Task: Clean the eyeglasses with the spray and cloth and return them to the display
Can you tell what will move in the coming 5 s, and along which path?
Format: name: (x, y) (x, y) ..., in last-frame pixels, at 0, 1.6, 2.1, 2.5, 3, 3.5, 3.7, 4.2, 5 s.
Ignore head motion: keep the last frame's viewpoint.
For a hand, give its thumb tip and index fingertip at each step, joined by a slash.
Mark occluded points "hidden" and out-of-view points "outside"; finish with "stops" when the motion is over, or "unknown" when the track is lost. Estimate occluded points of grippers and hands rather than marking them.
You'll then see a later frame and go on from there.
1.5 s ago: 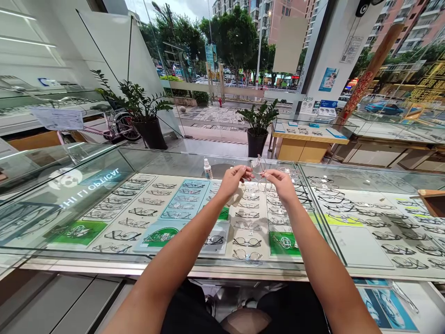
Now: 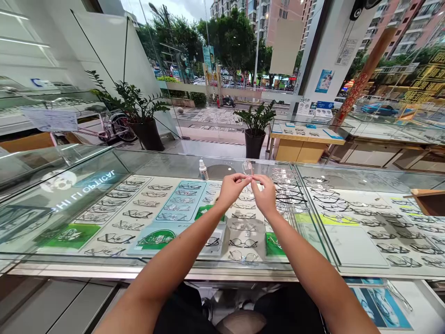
thin-framed eyeglasses: (248, 172) (316, 170) (298, 164) (287, 165) (281, 153) (252, 172) (249, 180) (248, 180) (245, 177)
left hand: (252, 178)/(251, 180) (314, 172)/(313, 171) (295, 168)/(295, 166) (284, 170)/(285, 168) (279, 154)/(276, 154) (251, 174)/(248, 175) (250, 181)/(247, 182) (247, 182)/(246, 184) (244, 179)/(243, 181)

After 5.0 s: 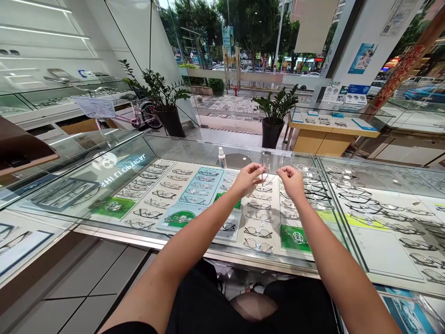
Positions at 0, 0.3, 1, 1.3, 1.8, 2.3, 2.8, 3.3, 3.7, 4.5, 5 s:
thin-framed eyeglasses: (266, 167) (257, 161) (261, 160) (264, 161) (271, 163) (270, 168) (270, 165) (274, 166) (274, 166) (267, 169) (263, 173)
small spray bottle: (222, 158) (222, 158) (222, 158) (222, 158) (222, 158) (222, 158) (222, 158) (222, 155) (222, 153) (249, 169) (251, 171)
left hand: (266, 168)/(263, 171) (258, 161)/(255, 164) (263, 166)/(262, 166) (264, 167)/(263, 167) (270, 172)/(267, 173) (270, 173)/(267, 174) (259, 164)/(262, 167) unknown
right hand: (278, 171)/(278, 175) (282, 171)/(281, 175) (268, 178)/(264, 166) (268, 178)/(265, 164) (285, 168)/(289, 154) (265, 177)/(262, 171) (268, 173)/(264, 169) (273, 171)/(266, 169) (273, 171)/(266, 171) (268, 173)/(260, 178) (264, 175)/(256, 181)

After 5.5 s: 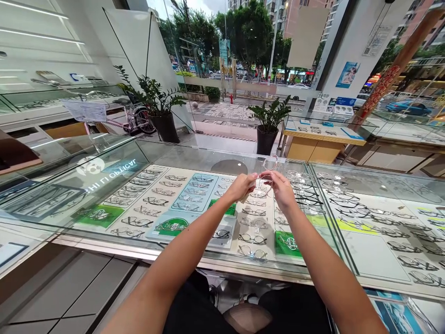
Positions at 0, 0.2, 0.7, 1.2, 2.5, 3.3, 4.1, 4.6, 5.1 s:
thin-framed eyeglasses: (266, 176) (266, 175) (268, 174) (266, 175) (270, 172) (269, 173) (261, 179) (260, 179) (258, 182)
small spray bottle: (238, 171) (236, 169) (230, 164) (215, 164) stops
beige cleaning cloth: (243, 197) (243, 197) (243, 197) (243, 197) (240, 190) (247, 173) (250, 177) stops
left hand: (257, 174)/(249, 192) (260, 177)/(249, 193) (235, 160)/(235, 169) (221, 169)/(218, 166) (241, 184)/(240, 182) (243, 163)/(237, 168) (250, 170)/(247, 171) (252, 171)/(253, 171) (254, 171)/(253, 172)
right hand: (270, 173)/(261, 176) (270, 173)/(263, 175) (271, 172)/(263, 174) (271, 173)/(263, 174) (272, 172)/(264, 174) (272, 172)/(264, 175) (261, 178)/(254, 183) (259, 180)/(253, 186) (257, 182)/(251, 188)

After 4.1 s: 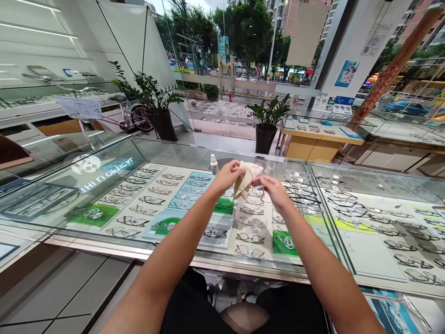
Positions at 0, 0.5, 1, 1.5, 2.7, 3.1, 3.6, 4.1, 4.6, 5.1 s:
thin-framed eyeglasses: (259, 178) (258, 178) (256, 181) (257, 183) (256, 183) (255, 182) stops
left hand: (248, 169)/(245, 170) (250, 170)/(251, 170) (252, 170)/(251, 171) (255, 171)/(253, 178) (254, 170)/(249, 173) (254, 170)/(257, 174) (255, 171)/(248, 179) (254, 171)/(250, 176) stops
right hand: (259, 177)/(252, 182) (257, 179)/(251, 185) (255, 181)/(249, 187) (254, 182)/(249, 188) (255, 180)/(249, 187) (255, 181)/(248, 188) (255, 182)/(248, 188) (254, 183)/(247, 188) (254, 185)/(248, 190) (251, 185)/(245, 192)

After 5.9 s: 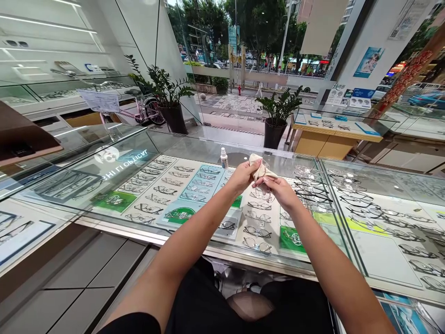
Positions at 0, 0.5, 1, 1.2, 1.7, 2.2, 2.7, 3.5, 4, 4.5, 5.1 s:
thin-framed eyeglasses: (262, 178) (264, 179) (267, 180) (266, 179) (262, 179) (263, 179) (269, 173) (280, 168) (279, 169) stops
beige cleaning cloth: (260, 169) (260, 172) (261, 174) (263, 171) (259, 169) (260, 169) (262, 170) (268, 182) (273, 187) (273, 175) (270, 175)
left hand: (263, 159)/(263, 171) (265, 167)/(266, 164) (269, 170)/(261, 172) (268, 171)/(264, 174) (265, 162)/(262, 173) (265, 163)/(262, 174) (262, 159)/(266, 162) (275, 172)/(267, 175) (277, 171)/(277, 184) (277, 177)/(277, 176) (278, 176)/(277, 178)
right hand: (263, 178)/(256, 184) (267, 176)/(260, 181) (265, 177)/(259, 184) (264, 177)/(258, 184) (263, 178)/(256, 185) (263, 179)/(257, 186) (272, 172)/(265, 175) (281, 166)/(273, 167) (281, 166)/(273, 166) unknown

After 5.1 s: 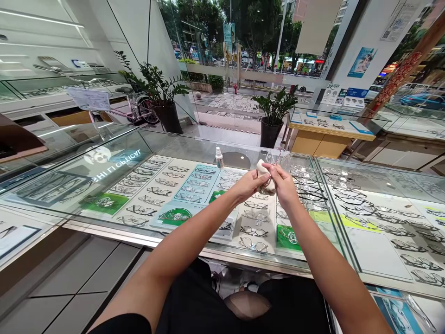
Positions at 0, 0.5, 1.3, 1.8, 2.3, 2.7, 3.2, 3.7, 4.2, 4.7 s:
thin-framed eyeglasses: (271, 168) (272, 170) (271, 170) (271, 172) (269, 171) (268, 171) (280, 170) (280, 169) (281, 171) (271, 175)
beige cleaning cloth: (265, 174) (266, 176) (266, 176) (264, 179) (264, 179) (259, 177) (257, 177) (256, 175) (256, 172) (247, 181)
left hand: (272, 175)/(272, 178) (271, 176)/(269, 178) (269, 181)/(270, 178) (268, 175)/(267, 180) (268, 175)/(267, 179) (268, 171)/(265, 180) (261, 162)/(260, 171) (262, 166)/(258, 165) (259, 164)/(252, 166) (265, 173)/(263, 151)
right hand: (270, 167)/(262, 166) (273, 168)/(269, 168) (273, 168)/(274, 170) (271, 169)/(272, 171) (271, 170)/(271, 171) (269, 170)/(269, 172) (283, 164)/(282, 165) (283, 164)/(282, 165) (283, 164)/(282, 166) (275, 173)/(274, 176)

